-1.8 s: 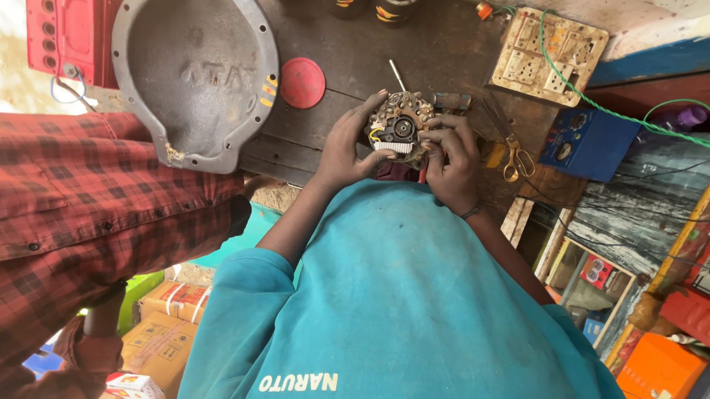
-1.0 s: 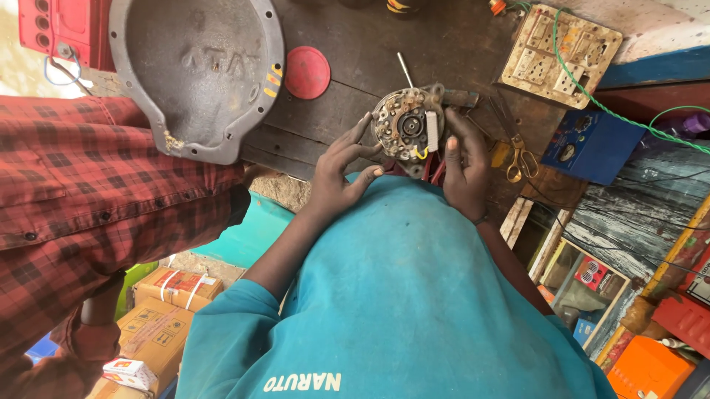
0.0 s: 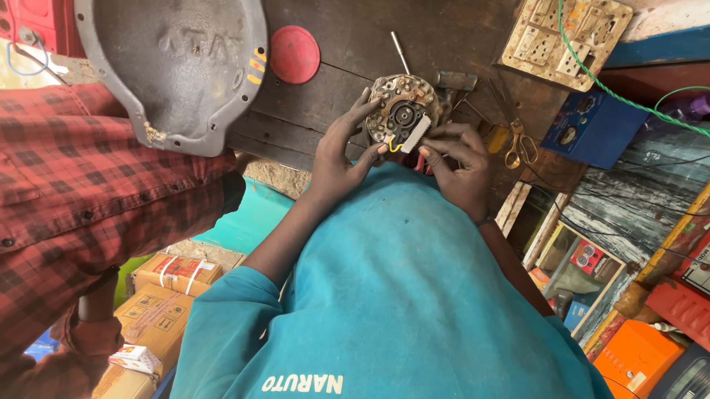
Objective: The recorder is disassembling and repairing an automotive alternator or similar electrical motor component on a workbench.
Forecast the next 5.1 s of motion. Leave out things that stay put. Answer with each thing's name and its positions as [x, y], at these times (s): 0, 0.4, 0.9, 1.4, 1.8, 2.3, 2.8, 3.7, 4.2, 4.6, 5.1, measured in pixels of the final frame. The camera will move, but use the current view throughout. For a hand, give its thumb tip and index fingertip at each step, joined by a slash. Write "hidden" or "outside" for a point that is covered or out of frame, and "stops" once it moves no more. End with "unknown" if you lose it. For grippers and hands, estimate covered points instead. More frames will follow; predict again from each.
alternator: [402, 113] [402, 115] [405, 111] [409, 107] [411, 102] [402, 100] [380, 108] stops
small screw: hidden hidden hidden hidden hidden hidden hidden hidden hidden [394, 229] [411, 239]
left hand: [388, 152]/[374, 101] [395, 151]/[380, 97] [393, 144]/[382, 94] [398, 151]/[380, 97] [395, 147]/[377, 102] [387, 140]/[369, 103] [314, 96]/[311, 89] [178, 39]/[170, 44] [290, 115]/[283, 108] [387, 238]/[385, 222] [400, 252]/[404, 233]
right hand: [423, 149]/[424, 138] [417, 153]/[416, 145] [412, 155]/[415, 145] [418, 148]/[423, 141] [433, 132]/[435, 130] [435, 130]/[436, 124] [439, 154]/[438, 147] [425, 174]/[426, 168] [458, 169]/[461, 163] [402, 246]/[415, 228] [420, 241]/[421, 228]

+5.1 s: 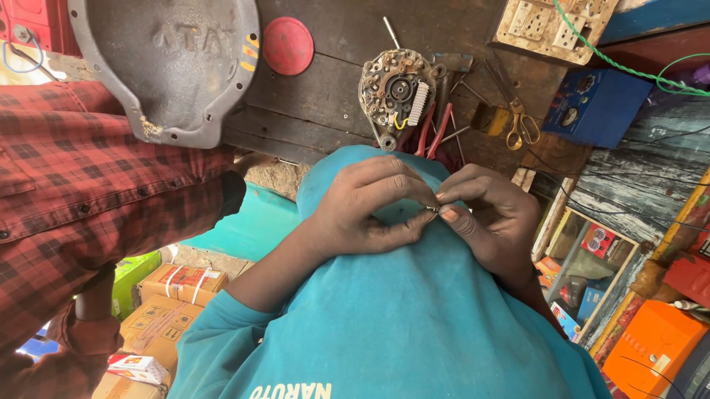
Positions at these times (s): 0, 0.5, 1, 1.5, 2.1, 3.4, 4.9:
small screw: [434, 208] [430, 184] [426, 169] [412, 81] hidden hidden hidden
left hand: [424, 221]/[429, 200] [418, 204]/[426, 186] [393, 183]/[390, 169] [305, 104]/[311, 112] [325, 125]/[306, 115] [393, 104]/[396, 78] [395, 106]/[396, 81]
right hand: [442, 211]/[442, 200] [439, 191]/[435, 184] [433, 173]/[435, 164] [420, 91]/[421, 78] [408, 97]/[404, 83] [406, 88]/[413, 84] [407, 93]/[411, 85]

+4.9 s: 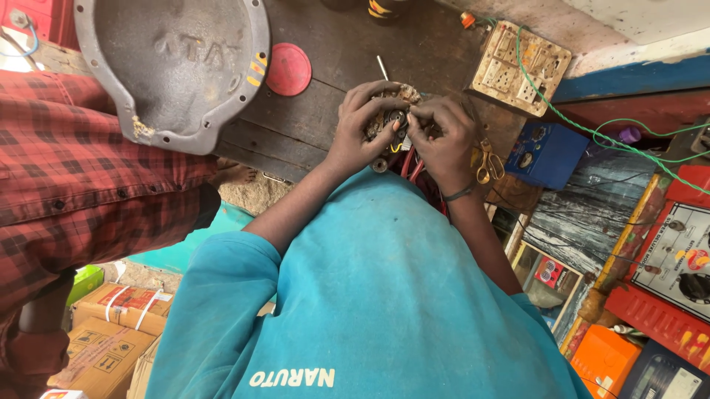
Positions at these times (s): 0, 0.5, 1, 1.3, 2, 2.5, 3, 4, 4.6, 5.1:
alternator: [394, 120] [394, 119] [394, 118] [393, 118] [393, 119] [393, 120] [392, 120] [401, 120] [411, 121] [400, 115]
left hand: [398, 126]/[401, 104] [404, 134]/[402, 102] [404, 134]/[403, 103] [405, 133]/[403, 102] [405, 135]/[403, 103] [404, 135]/[404, 102] [403, 135]/[402, 101] [418, 116]/[413, 96] [419, 108]/[421, 97] [399, 102]/[399, 98]
right hand: [410, 116]/[415, 109] [408, 114]/[417, 111] [409, 114]/[413, 107] [406, 113]/[414, 113] [408, 115]/[415, 109] [410, 114]/[414, 109] [410, 114]/[412, 105] [434, 123]/[453, 96] [410, 142]/[445, 102] [397, 143]/[436, 101]

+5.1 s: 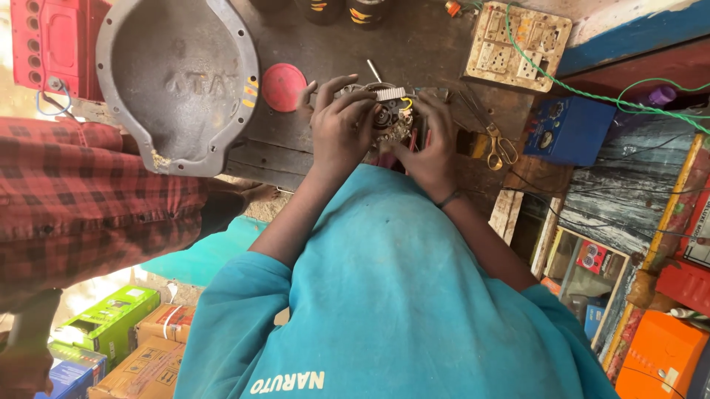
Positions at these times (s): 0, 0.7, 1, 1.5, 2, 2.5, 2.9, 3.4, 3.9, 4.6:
alternator: [389, 115] [380, 105] [380, 108] [381, 113] [381, 113] [381, 113] [388, 123] [383, 121] [377, 75] [405, 18]
red-handled pliers: [416, 142] [416, 142] [416, 142] [441, 164] [454, 190] [451, 215] [385, 210] [368, 187] [384, 135] [446, 89]
T-handle socket wrench: [375, 72] [375, 72] [375, 72] [375, 72] [375, 72] [375, 72] [375, 72] [375, 72] [375, 72] [434, 56]
left hand: [375, 105]/[373, 102] [369, 111]/[364, 113] [372, 113]/[360, 115] [352, 145]/[339, 124] [291, 168]/[285, 176] [263, 192]/[283, 191] [266, 191]/[282, 187] [320, 144]/[336, 147] [340, 64]/[359, 72] [352, 24]/[373, 31]
right hand: [381, 144]/[414, 98] [434, 110]/[449, 95] [398, 170]/[424, 146] [433, 165]/[445, 153] [483, 162]/[471, 161] [515, 184]/[488, 193] [401, 165]/[398, 165] [402, 139]/[387, 136] [388, 115]/[379, 113] [416, 96]/[422, 106]

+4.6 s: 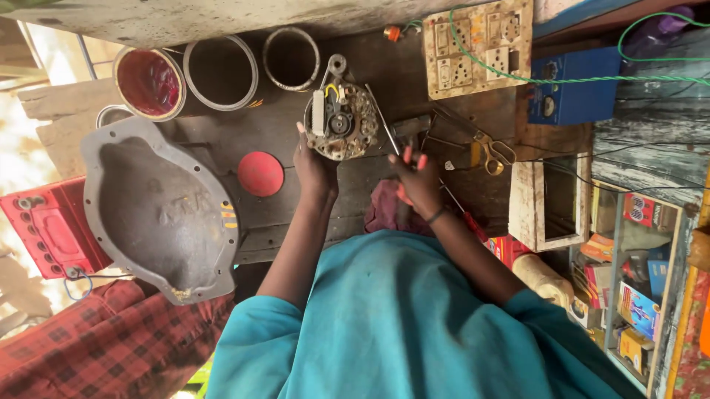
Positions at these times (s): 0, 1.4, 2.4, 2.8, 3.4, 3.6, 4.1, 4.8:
alternator: [341, 120] [348, 129] [348, 129] [348, 129] [348, 129] [348, 129] [343, 82] [344, 68]
red-handled pliers: [408, 177] [474, 259] hidden hidden [550, 263] [533, 254] [532, 253] [466, 192]
T-handle socket wrench: [388, 131] [440, 361] hidden hidden hidden hidden hidden hidden
red-handled screwdriver: [464, 214] [464, 214] [464, 214] [464, 214] [464, 214] [464, 214] [464, 214] [439, 178]
left hand: [296, 128]/[320, 118] [445, 205]/[436, 186] unknown
right hand: [389, 159]/[399, 163] [441, 270]/[438, 256] unknown

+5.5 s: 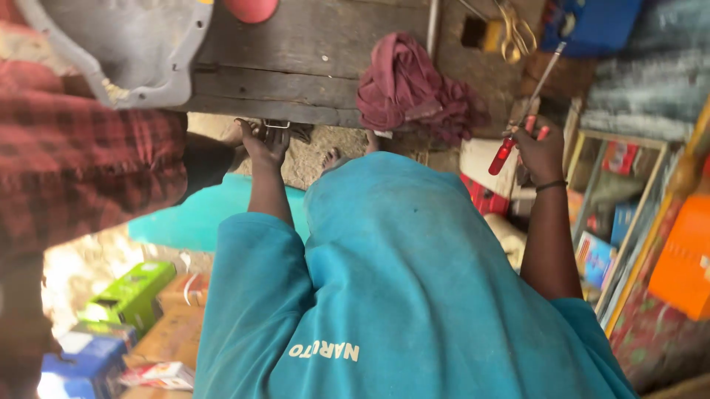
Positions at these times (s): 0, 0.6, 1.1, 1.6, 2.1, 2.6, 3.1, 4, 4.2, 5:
red-handled pliers: [532, 133] [447, 207] [390, 187] [327, 165] [314, 41] [325, 32] stops
red-handled screwdriver: [526, 111] [428, 192] [308, 149] [297, 144] stops
wooden tool drawer: [275, 122] [292, 108] [274, 130] [269, 138] [269, 138] [269, 138] [275, 145] [268, 143] [274, 147] [272, 125]
brass-handled scissors: [508, 20] [508, 20] [508, 20] [508, 20] [508, 20] [508, 20] [508, 20] [490, 3] [491, 13] [402, 121]
left hand: [235, 122]/[265, 118] [282, 114]/[289, 107] [260, 181]/[277, 172] [267, 184]/[283, 186] [282, 175]/[289, 173] [287, 176]/[294, 177] [287, 177]/[291, 178] [282, 163]/[283, 180] [284, 161]/[284, 178] [291, 145]/[282, 169]
right hand: [515, 130]/[515, 130] [432, 211]/[438, 205] [314, 163]/[312, 151] [312, 176]/[316, 167] [319, 76]/[307, 62] outside [440, 17]/outside [486, 14]/outside [481, 25]/outside [400, 125]/[400, 117]

